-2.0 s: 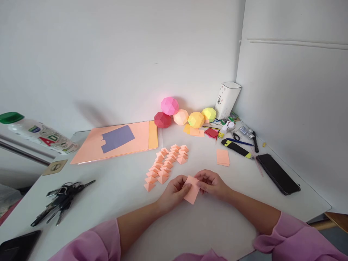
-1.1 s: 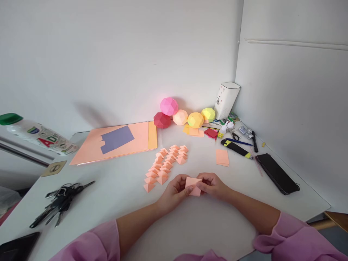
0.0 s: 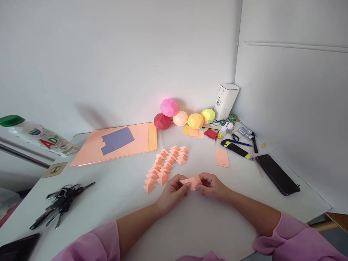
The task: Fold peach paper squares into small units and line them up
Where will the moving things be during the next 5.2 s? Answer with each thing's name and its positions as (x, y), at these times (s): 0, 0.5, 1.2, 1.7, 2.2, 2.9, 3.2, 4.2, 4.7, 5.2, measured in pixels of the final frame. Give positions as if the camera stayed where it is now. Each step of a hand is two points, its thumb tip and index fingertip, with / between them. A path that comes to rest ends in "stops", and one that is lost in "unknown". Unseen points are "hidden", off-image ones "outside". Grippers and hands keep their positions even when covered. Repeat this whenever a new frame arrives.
left hand: (190, 183)/(188, 186) (185, 179)/(181, 181) (191, 191)/(195, 177) (191, 186)/(196, 183) (191, 186)/(197, 185) (191, 187)/(198, 184) (191, 188)/(198, 185) (193, 187)/(197, 186) (190, 184)/(192, 188) (191, 185)/(192, 188)

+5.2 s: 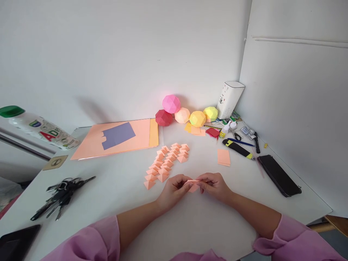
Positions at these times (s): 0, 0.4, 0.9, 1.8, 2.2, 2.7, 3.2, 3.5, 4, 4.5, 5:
left hand: (192, 183)/(193, 186) (192, 183)/(192, 187) (191, 182)/(193, 188) (190, 184)/(189, 187) (193, 185)/(191, 190) (190, 184)/(185, 188) (192, 182)/(187, 187) (189, 179)/(184, 185) (187, 177)/(184, 181) (188, 179)/(185, 184) (188, 179)/(186, 183)
right hand: (198, 183)/(195, 184) (197, 183)/(195, 186) (197, 184)/(196, 187) (196, 185)/(196, 188) (195, 186)/(196, 187) (201, 185)/(202, 184) (197, 183)/(198, 186) (198, 181)/(201, 184) (199, 179)/(203, 182) stops

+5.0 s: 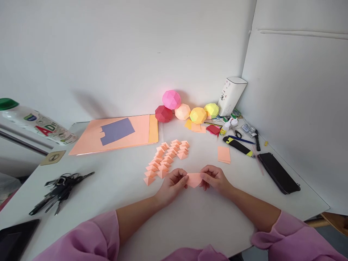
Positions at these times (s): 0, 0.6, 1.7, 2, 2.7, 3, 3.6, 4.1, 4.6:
left hand: (189, 176)/(186, 179) (189, 175)/(188, 176) (188, 178)/(193, 170) (192, 183)/(196, 173) (192, 185)/(200, 174) (192, 182)/(196, 173) (193, 181)/(197, 182) (193, 182)/(196, 186) (193, 183)/(196, 188)
right hand: (201, 174)/(201, 177) (199, 175)/(197, 174) (197, 179)/(193, 172) (197, 179)/(201, 185) (196, 184)/(202, 188) (196, 182)/(201, 184) (198, 179)/(200, 179) (197, 180)/(200, 180) (200, 176)/(198, 179)

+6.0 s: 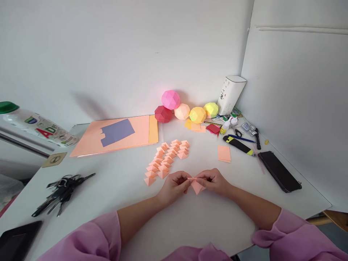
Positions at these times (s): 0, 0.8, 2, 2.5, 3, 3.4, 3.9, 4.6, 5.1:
left hand: (194, 179)/(192, 183) (194, 180)/(192, 182) (190, 181)/(187, 183) (189, 174)/(189, 178) (190, 175)/(189, 171) (189, 174)/(186, 171) (192, 180)/(193, 172) stops
right hand: (197, 180)/(194, 184) (196, 180)/(194, 183) (201, 180)/(201, 183) (199, 177)/(197, 178) (200, 173)/(196, 175) (198, 180)/(195, 175) (197, 179)/(194, 178) stops

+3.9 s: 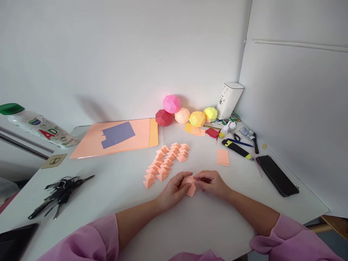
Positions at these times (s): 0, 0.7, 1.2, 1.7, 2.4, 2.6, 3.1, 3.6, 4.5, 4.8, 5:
peach paper square: (190, 186) (189, 186) (189, 186) (190, 187) (191, 185) (191, 185) (192, 186) (192, 192) (193, 191) (193, 192) (192, 189)
left hand: (191, 183)/(192, 175) (191, 183)/(192, 175) (191, 183)/(192, 175) (192, 185)/(192, 177) (192, 182)/(192, 185) (191, 183)/(193, 185) (191, 183)/(193, 186) (193, 186)/(188, 192) (191, 181)/(188, 187) (191, 183)/(177, 194) (187, 177)/(180, 192)
right hand: (196, 182)/(193, 182) (196, 181)/(193, 182) (196, 182)/(193, 182) (196, 183)/(192, 183) (195, 184)/(192, 185) (194, 183)/(192, 184) (195, 183)/(192, 185) (195, 187)/(197, 189) (196, 186)/(201, 189) (195, 187)/(199, 191) (196, 185)/(201, 188)

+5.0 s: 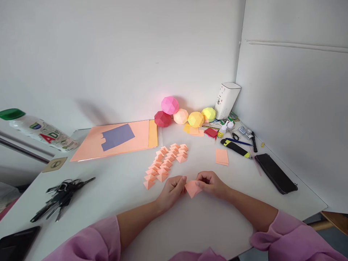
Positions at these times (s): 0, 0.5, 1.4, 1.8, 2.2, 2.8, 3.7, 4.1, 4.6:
peach paper square: (192, 188) (194, 190) (193, 179) (191, 178) (188, 176) (189, 176) (191, 181) stops
left hand: (186, 176)/(179, 192) (190, 182)/(191, 181) (189, 178)/(188, 184) (188, 177)/(186, 170) (187, 174)/(183, 170) (188, 175)/(187, 165) (193, 182)/(195, 172) (193, 180)/(193, 174) (193, 179)/(190, 178)
right hand: (195, 184)/(201, 187) (195, 182)/(198, 187) (197, 179)/(194, 179) (196, 179)/(191, 169) (193, 177)/(189, 170) (194, 177)/(190, 171) (193, 179)/(191, 175) stops

